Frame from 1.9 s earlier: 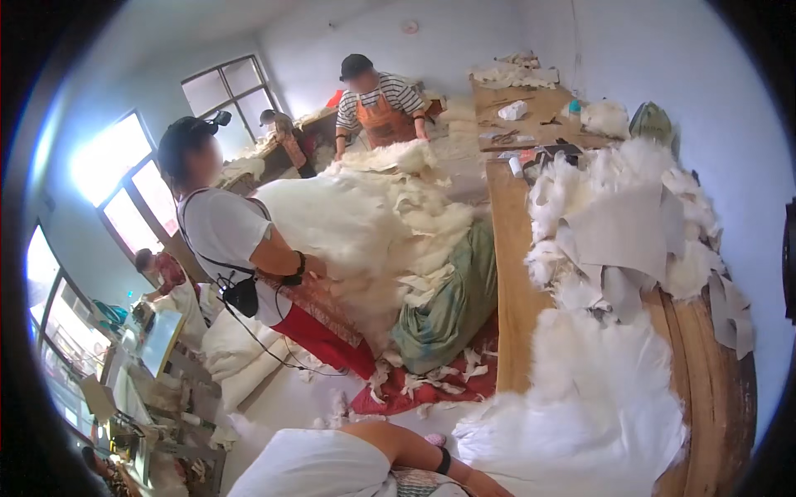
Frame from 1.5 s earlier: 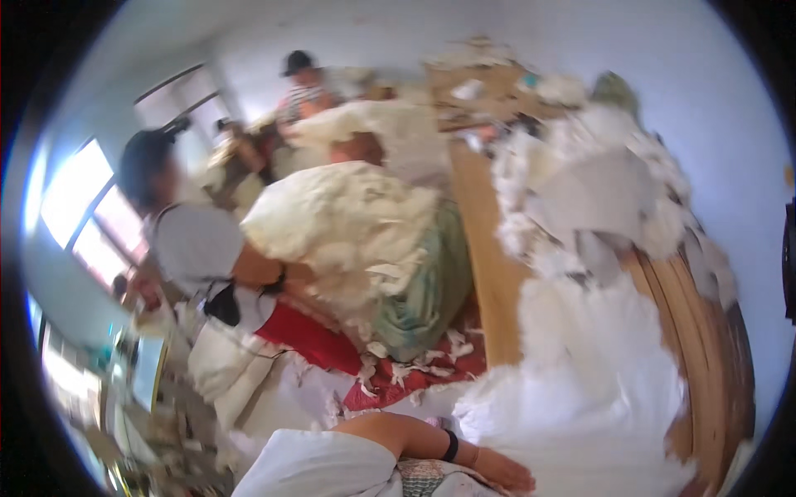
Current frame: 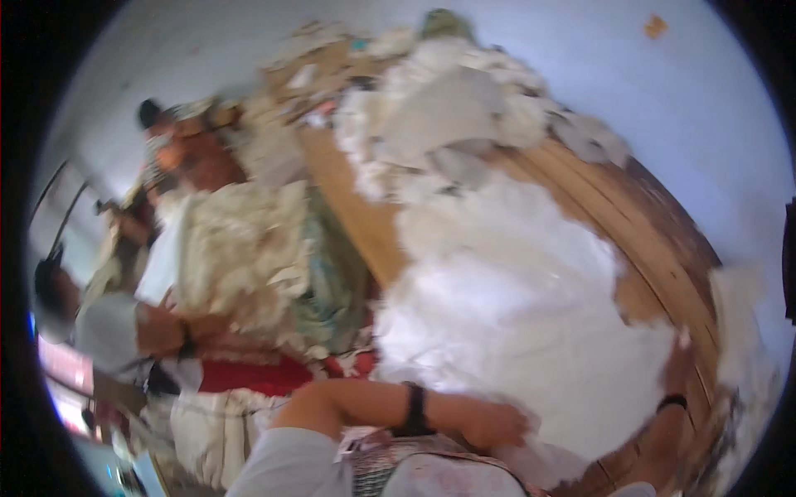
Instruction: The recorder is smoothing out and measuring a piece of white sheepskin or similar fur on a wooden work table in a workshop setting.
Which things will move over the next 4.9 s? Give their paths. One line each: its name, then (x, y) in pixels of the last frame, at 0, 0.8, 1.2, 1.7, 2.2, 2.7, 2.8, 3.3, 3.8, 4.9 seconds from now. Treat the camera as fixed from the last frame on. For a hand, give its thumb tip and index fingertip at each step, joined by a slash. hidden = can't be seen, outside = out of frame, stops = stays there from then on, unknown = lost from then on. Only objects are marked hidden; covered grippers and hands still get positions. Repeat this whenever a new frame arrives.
white sheepskin pelt: (522, 323) (591, 331) (602, 303) (581, 298) (581, 298) (581, 298) (581, 298) (581, 298) (581, 298) (604, 312)
left hand: (505, 449)/(530, 439) (535, 175)/(536, 162) (540, 261)/(543, 230) (517, 281)/(517, 250) (459, 343)/(448, 312) (474, 346)/(453, 313) (475, 348)/(455, 315) (466, 352)/(457, 313) (577, 313)/(588, 286) (555, 217)/(552, 192)
right hand: (679, 346)/(693, 338) (731, 358)/(744, 354) (639, 383)/(664, 374) (628, 393)/(650, 381) (630, 385)/(650, 378) (633, 383)/(652, 376) (634, 383)/(653, 376) (624, 398)/(644, 387) (611, 407)/(634, 396) (668, 319)/(683, 308)

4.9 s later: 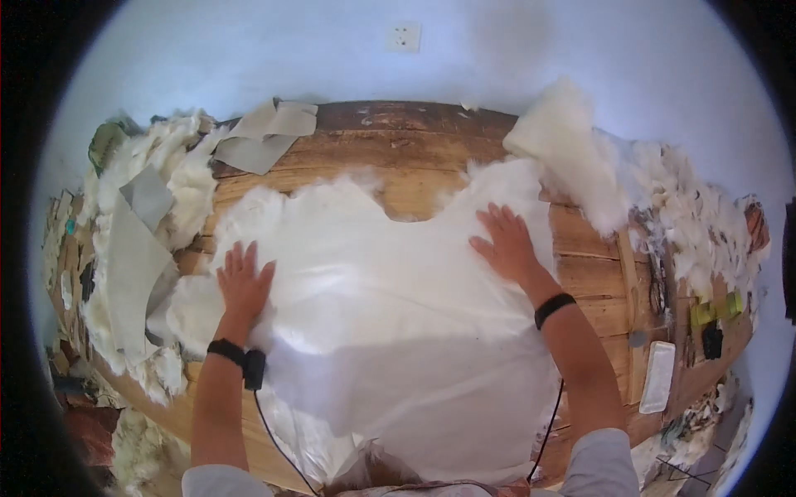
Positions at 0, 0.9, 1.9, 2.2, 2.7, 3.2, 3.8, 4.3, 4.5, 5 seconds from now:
white sheepskin pelt: (392, 317) (352, 323) (352, 323) (352, 323) (352, 323) (367, 325) (371, 325) (400, 344) (398, 349) (388, 335)
left hand: (271, 268)/(251, 244) (291, 343)/(265, 318) (335, 380)/(299, 354) (365, 431)/(332, 397) (368, 451)/(349, 430) (389, 463)/(377, 442) (477, 487)/(484, 473) outside/(491, 486) outside/(489, 495) (384, 465)/(386, 450)
right hand: (479, 236)/(489, 207) (462, 257)/(456, 229) (542, 318)/(562, 290) (510, 367)/(523, 334) (507, 375)/(512, 343) (512, 445)/(503, 407) (508, 481)/(497, 459) (451, 457)/(447, 431) (451, 457)/(446, 432) outside/(452, 464)

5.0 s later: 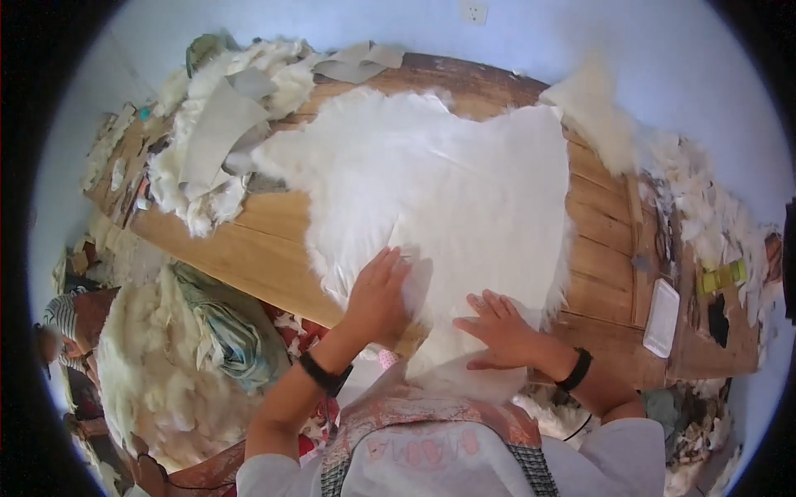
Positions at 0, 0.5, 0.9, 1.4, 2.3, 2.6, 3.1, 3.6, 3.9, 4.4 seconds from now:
white sheepskin pelt: (442, 211) (442, 211) (417, 179) (406, 166) (382, 158) stops
left hand: (401, 295)/(410, 267) (430, 260)/(430, 258) (409, 271)/(407, 260) (379, 288)/(377, 283) (299, 261)/(300, 266) (306, 263)/(302, 264) (304, 262)/(299, 263) (323, 265)/(316, 265) (334, 267)/(333, 268) (321, 269)/(315, 274)
right hand: (470, 367)/(462, 321) (418, 239)/(412, 223) (421, 235)/(419, 206) (421, 239)/(422, 205) (414, 238)/(419, 205) (414, 239)/(418, 206) (414, 239)/(417, 209) (411, 234)/(411, 211) (417, 233)/(417, 214) (420, 230)/(417, 213)

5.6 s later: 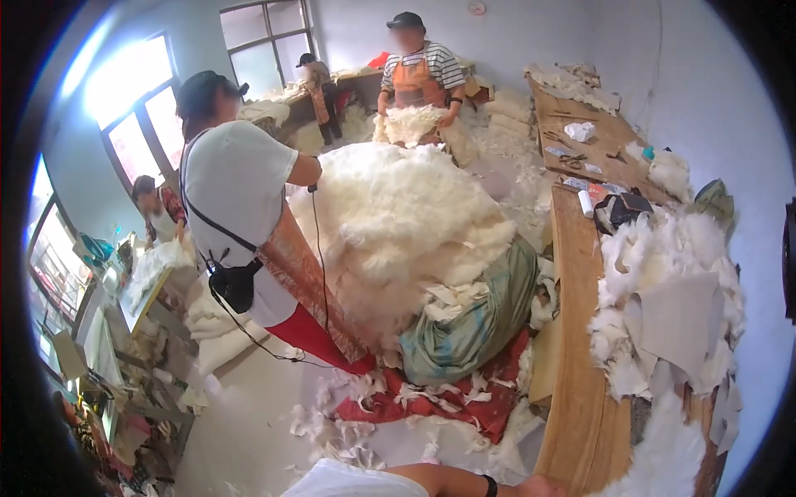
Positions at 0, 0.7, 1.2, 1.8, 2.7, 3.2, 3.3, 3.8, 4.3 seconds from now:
white sheepskin pelt: (665, 454) (665, 454) (665, 454) (665, 454) (665, 454) (665, 454) (665, 454) hidden outside
left hand: outside outside outside (555, 486)/(550, 482) (559, 468)/(552, 462) (552, 471)/(551, 465) (552, 472)/(555, 464) outside outside

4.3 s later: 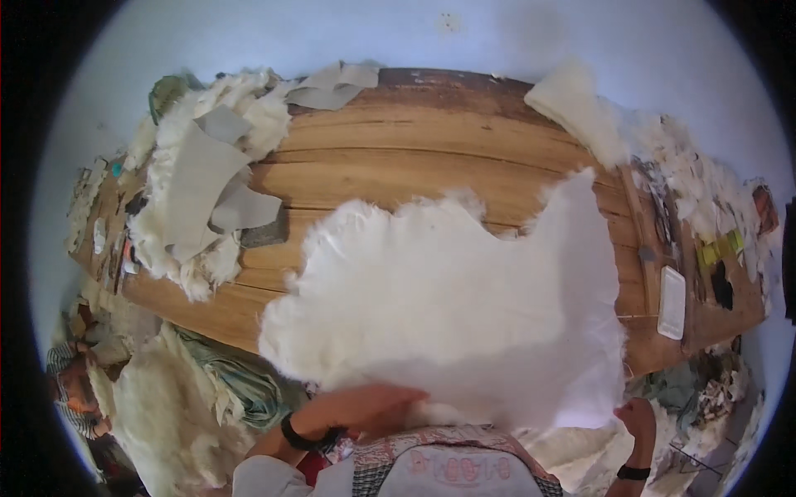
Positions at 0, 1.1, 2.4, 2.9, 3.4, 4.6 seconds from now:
white sheepskin pelt: (454, 317) (424, 291) (433, 313) (447, 321) (445, 326) (495, 295)
sewing needle with thread: (622, 410) hidden hidden (437, 252) (417, 254) hidden
left hand: (402, 415)/(423, 395) (433, 255)/(425, 242) (438, 255)/(437, 248) (409, 263)/(410, 243) (403, 260)/(405, 250) (375, 252)/(386, 245)
right hand: (620, 416)/(629, 407) (442, 220)/(446, 220) (444, 255)/(443, 243) (429, 266)/(435, 248) (422, 259)/(425, 253) (402, 251)/(401, 244)

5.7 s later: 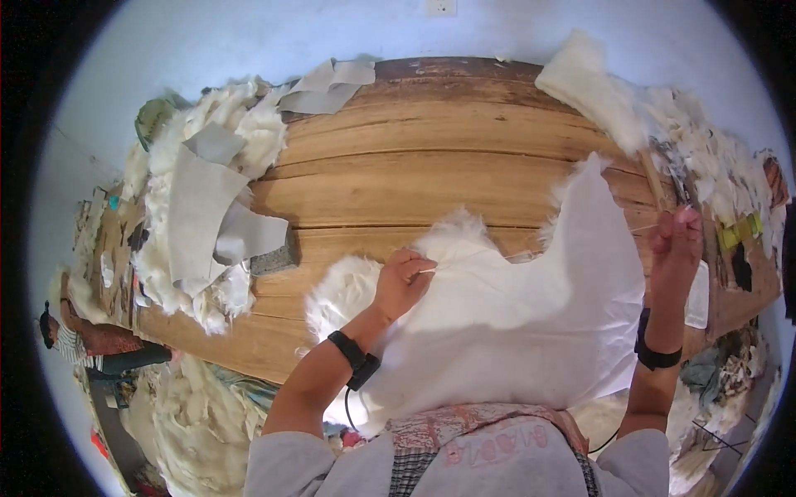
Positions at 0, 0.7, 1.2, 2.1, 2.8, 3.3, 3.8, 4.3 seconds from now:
white sheepskin pelt: (485, 317) (482, 318) (484, 317) (471, 327) stops
sewing needle with thread: (678, 216) (716, 260) (684, 227) (441, 267) (445, 261) (426, 267) (636, 151) (474, 242)
right hand: (678, 218)/(674, 221) (739, 260)/(735, 264) (685, 230)/(680, 225) (450, 265)/(447, 263) (458, 258)/(456, 254) (449, 279)/(442, 274) (683, 146)/(667, 139) (485, 246)/(477, 245)

